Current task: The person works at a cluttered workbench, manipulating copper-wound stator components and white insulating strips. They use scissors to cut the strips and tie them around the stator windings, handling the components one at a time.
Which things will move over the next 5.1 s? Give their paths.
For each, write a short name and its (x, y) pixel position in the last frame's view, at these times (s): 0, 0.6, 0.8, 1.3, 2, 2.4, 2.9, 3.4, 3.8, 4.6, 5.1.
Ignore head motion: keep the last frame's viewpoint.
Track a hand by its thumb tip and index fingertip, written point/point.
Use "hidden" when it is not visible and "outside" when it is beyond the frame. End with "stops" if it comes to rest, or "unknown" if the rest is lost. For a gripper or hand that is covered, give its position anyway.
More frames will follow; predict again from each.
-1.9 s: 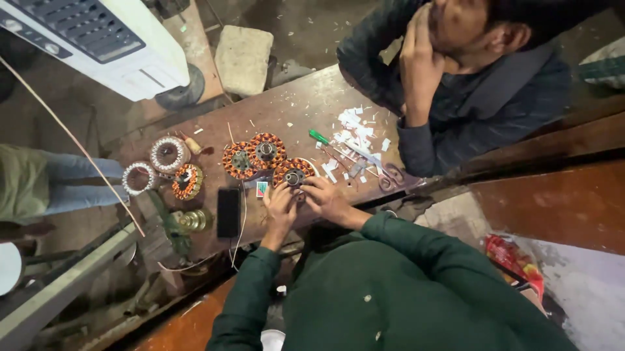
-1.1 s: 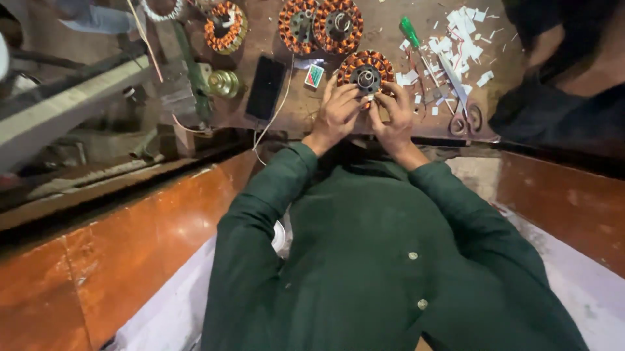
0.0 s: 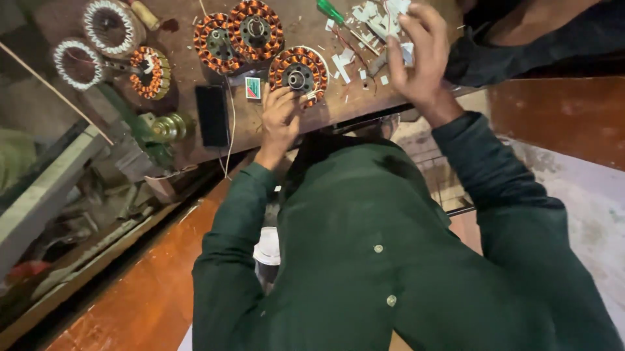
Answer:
wooden drawer: hidden hidden hidden (365, 122) (382, 117) (391, 134) stops
spool of white thread: hidden hidden hidden hidden hidden (401, 120) (393, 116) (396, 149) (396, 140) (406, 123) (400, 125)
left hand: (298, 111)/(304, 98) (298, 109)/(303, 96) (297, 111)/(304, 96) (299, 110)/(304, 95) (300, 107)/(305, 95) (296, 107)/(300, 96) (298, 104)/(299, 93) (397, 138)/(387, 128) (356, 124)/(362, 128) (400, 151)/(403, 154) (375, 153)/(379, 159)
right hand: (392, 41)/(406, 18) (345, 55)/(355, 49) (350, 40)/(352, 33) (374, 73)/(367, 52) (379, 112)/(389, 122) (388, 140)/(395, 142) (383, 129)/(400, 92) (393, 166)/(401, 127) (392, 155)/(403, 124) (426, 96)/(410, 98) (388, 167)/(386, 157)

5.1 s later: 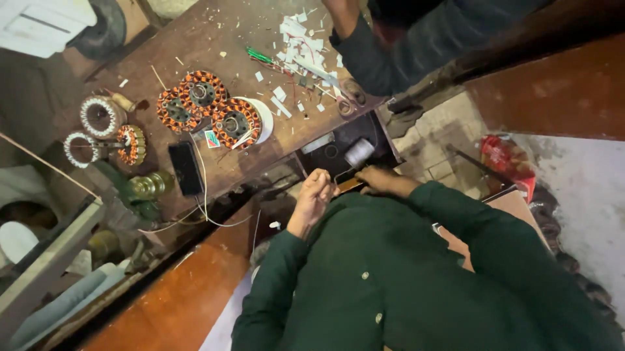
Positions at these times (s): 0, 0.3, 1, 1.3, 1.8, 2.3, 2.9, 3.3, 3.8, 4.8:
wooden drawer: (347, 153) (340, 149) (334, 139) (334, 139) (330, 140) (324, 145) stops
spool of white thread: (359, 152) (359, 152) (359, 152) (359, 152) (359, 152) (359, 152) (342, 129) (351, 162) (337, 141) (302, 142)
left hand: (322, 174)/(328, 178) (302, 179)/(308, 183) (292, 170)/(298, 165) (294, 179)/(290, 181) (311, 174)/(306, 169) (295, 194)/(292, 192) (306, 189)/(303, 185) (326, 167)/(347, 149) (327, 171)/(333, 174) (307, 199)/(313, 203)
right hand: (349, 185)/(348, 176) (348, 154)/(349, 152) (314, 172)/(313, 161) (354, 157)/(355, 151) (347, 152)/(349, 139) (351, 157)/(356, 150) (332, 124)/(332, 108) (362, 179)/(345, 151) (348, 151)/(336, 122) (322, 183)/(325, 156)

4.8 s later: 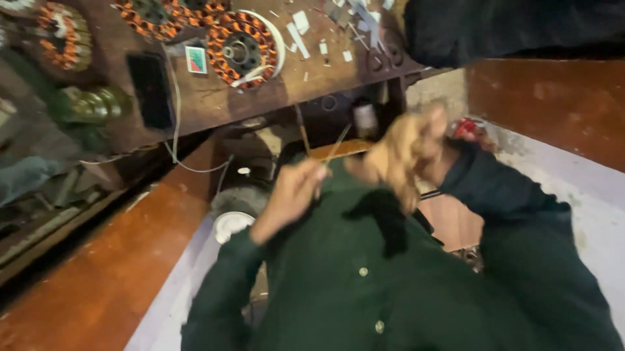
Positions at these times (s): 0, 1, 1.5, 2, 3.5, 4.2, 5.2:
left hand: (321, 171)/(325, 175) (258, 158)/(257, 164) (264, 123)/(264, 138) (250, 91)/(242, 77) (255, 82)/(252, 72) (248, 84)/(245, 65) (254, 84)/(250, 78)
right hand: (368, 170)/(409, 152) (255, 172)/(253, 138) (281, 134)/(284, 128) (282, 96)/(286, 93) (275, 87)/(279, 86) (271, 82)/(262, 69) (261, 85)/(251, 75)

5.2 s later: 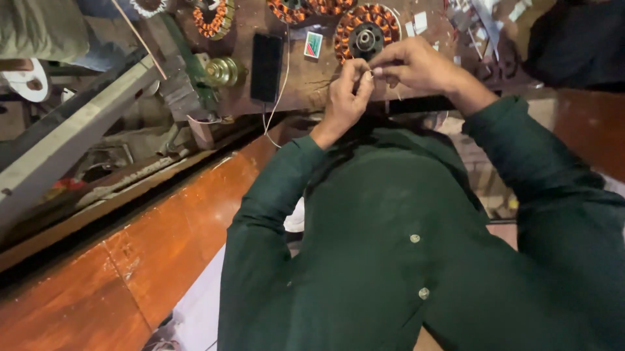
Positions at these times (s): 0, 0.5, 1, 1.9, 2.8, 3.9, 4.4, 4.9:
left hand: (368, 72)/(365, 66) (366, 68)/(365, 64) (370, 90)/(370, 81) (363, 73)/(369, 58) (370, 92)/(372, 83) (362, 65)/(359, 64) (348, 71)/(348, 70) (363, 96)/(369, 93)
right hand: (376, 73)/(369, 63) (387, 62)/(386, 46) (377, 70)/(383, 53) (378, 73)/(377, 52) (375, 72)/(375, 53) (391, 37)/(402, 37) (370, 82)/(380, 75) (374, 118)/(378, 108)

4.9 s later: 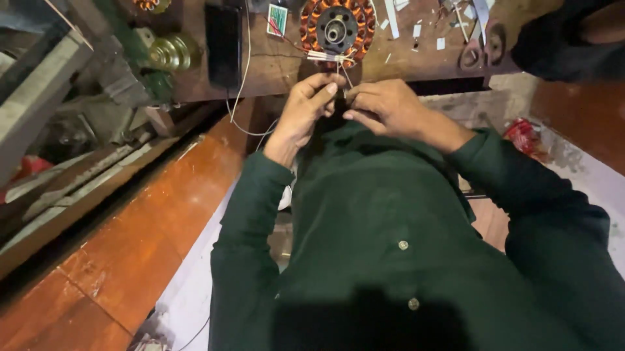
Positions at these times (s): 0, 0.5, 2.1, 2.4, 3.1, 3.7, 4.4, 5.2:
scissors: (482, 33) (482, 33) hidden hidden hidden (476, 16) (339, 95) (339, 109)
left hand: (336, 87)/(343, 84) (332, 90)/(329, 82) (323, 76)/(322, 70) (325, 80)/(323, 72) (325, 78)/(321, 72) (320, 75)/(317, 75) (318, 73)/(311, 76) (295, 76)/(288, 81)
right hand: (347, 120)/(352, 108) (341, 106)/(345, 97) unknown

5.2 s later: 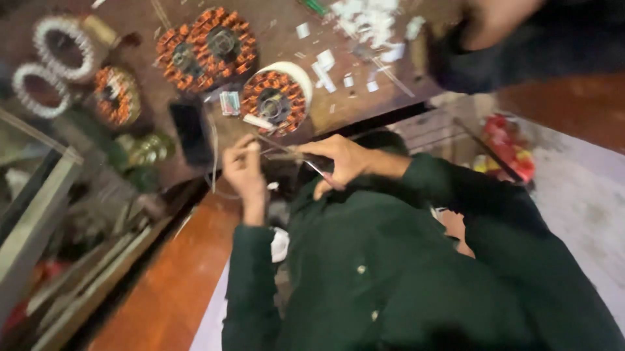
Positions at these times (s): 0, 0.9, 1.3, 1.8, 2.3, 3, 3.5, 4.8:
scissors: (303, 161) (337, 82) (332, 81) stops
left hand: (256, 144)/(251, 150) (293, 149)/(293, 152) (278, 154)/(287, 151) (279, 147)/(251, 120) (274, 132)/(267, 122) (292, 147)/(290, 130) (269, 133)/(263, 123) (279, 126)/(275, 117)
right hand: (319, 186)/(303, 146) (284, 83)/(286, 55) (290, 162)/(290, 157) (311, 138)/(311, 136) (299, 140)/(300, 140) (300, 136)/(304, 133) (298, 136)/(300, 135) (299, 156)/(296, 125)

